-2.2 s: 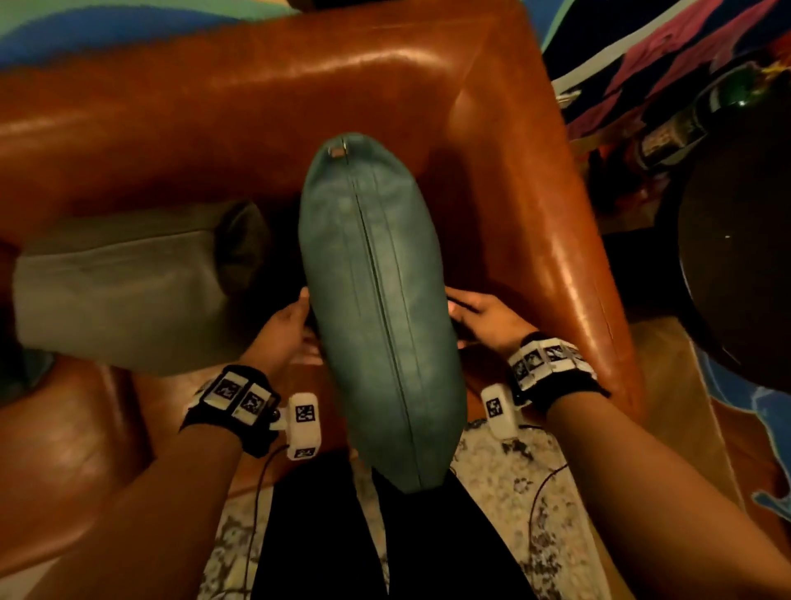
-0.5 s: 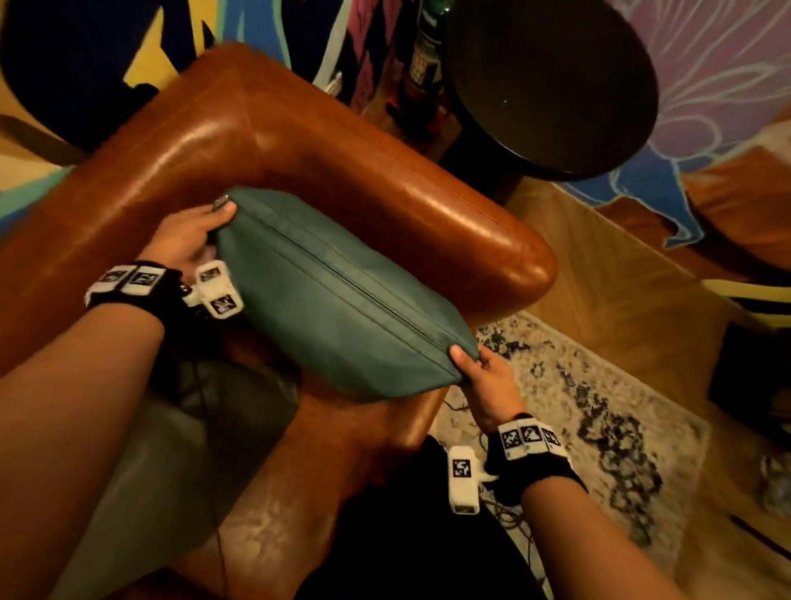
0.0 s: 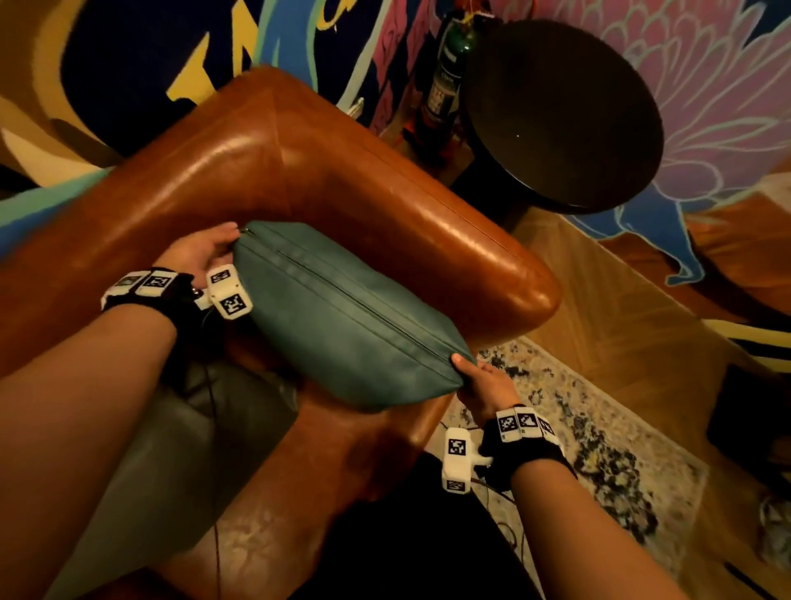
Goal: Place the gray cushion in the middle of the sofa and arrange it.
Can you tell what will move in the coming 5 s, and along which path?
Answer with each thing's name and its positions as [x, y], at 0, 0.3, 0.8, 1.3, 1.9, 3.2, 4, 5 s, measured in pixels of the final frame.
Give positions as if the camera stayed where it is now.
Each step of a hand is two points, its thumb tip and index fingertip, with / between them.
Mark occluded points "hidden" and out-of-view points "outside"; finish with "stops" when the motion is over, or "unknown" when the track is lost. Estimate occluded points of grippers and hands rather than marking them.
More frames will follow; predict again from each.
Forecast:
green cushion: [349, 314] [333, 327] [329, 340] stops
gray cushion: [179, 460] [179, 460] [124, 553] outside outside outside outside outside
left hand: [240, 233]/[246, 227] [119, 331]/[132, 321] [94, 573]/[49, 579] outside outside outside outside outside
right hand: [447, 357]/[456, 361] [398, 326]/[400, 297] [158, 493]/[201, 457] [204, 493]/[226, 473] [221, 539]/[227, 487] [254, 427]/[256, 417] [162, 544]/[128, 504] [241, 408]/[257, 411]

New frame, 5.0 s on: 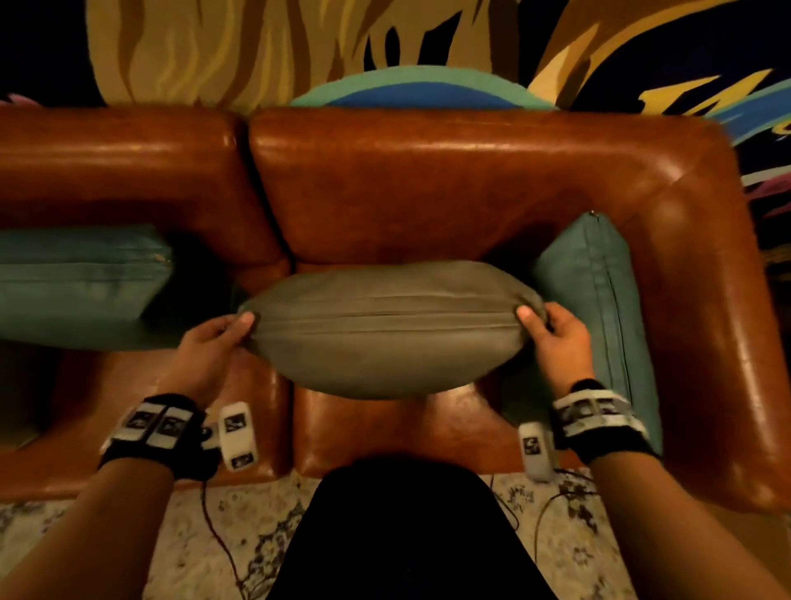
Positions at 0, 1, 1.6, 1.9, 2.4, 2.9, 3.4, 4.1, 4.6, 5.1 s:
gray cushion: [391, 327] [385, 336] [385, 327] [346, 343] [394, 349] [386, 343] [357, 326] [398, 334] [400, 333] [392, 326]
left hand: [263, 316]/[267, 325] [265, 322]/[273, 350] [256, 294]/[253, 308] [398, 322]/[380, 320] [271, 311]/[240, 298] [263, 303]/[267, 305] [359, 297]/[345, 284] [314, 318]/[315, 331] [315, 316]/[316, 320] [273, 267]/[251, 308]
right hand: [514, 311]/[515, 322] [496, 290]/[507, 292] [526, 318]/[528, 328] [444, 367]/[471, 315] [507, 358]/[515, 360] [525, 339]/[521, 348] [466, 364]/[495, 314] [491, 343]/[491, 336] [494, 344]/[493, 333] [516, 305]/[515, 314]

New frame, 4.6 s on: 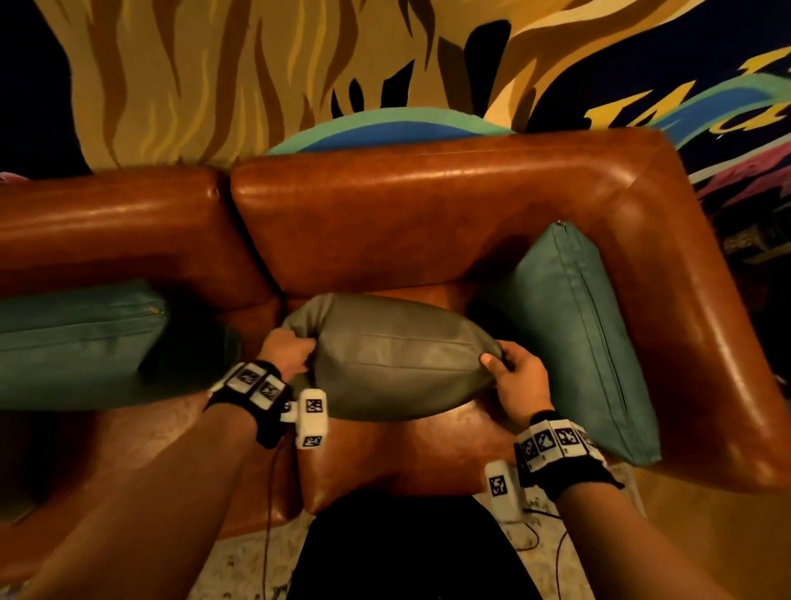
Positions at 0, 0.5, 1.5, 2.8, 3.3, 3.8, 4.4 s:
gray cushion: [393, 356] [384, 350] [378, 359] [404, 332] [417, 365] [421, 352] [390, 326]
left hand: [310, 349]/[311, 353] [265, 307]/[247, 349] [260, 347]/[269, 361] [306, 406]/[307, 402] [356, 375]/[363, 370] [403, 315]/[406, 304] [306, 362]/[294, 371]
right hand: [484, 356]/[481, 346] [498, 316]/[499, 325] [392, 340]/[396, 307] [341, 460]/[342, 450] [480, 403]/[475, 380] [427, 401]/[422, 393] [472, 272]/[477, 272]

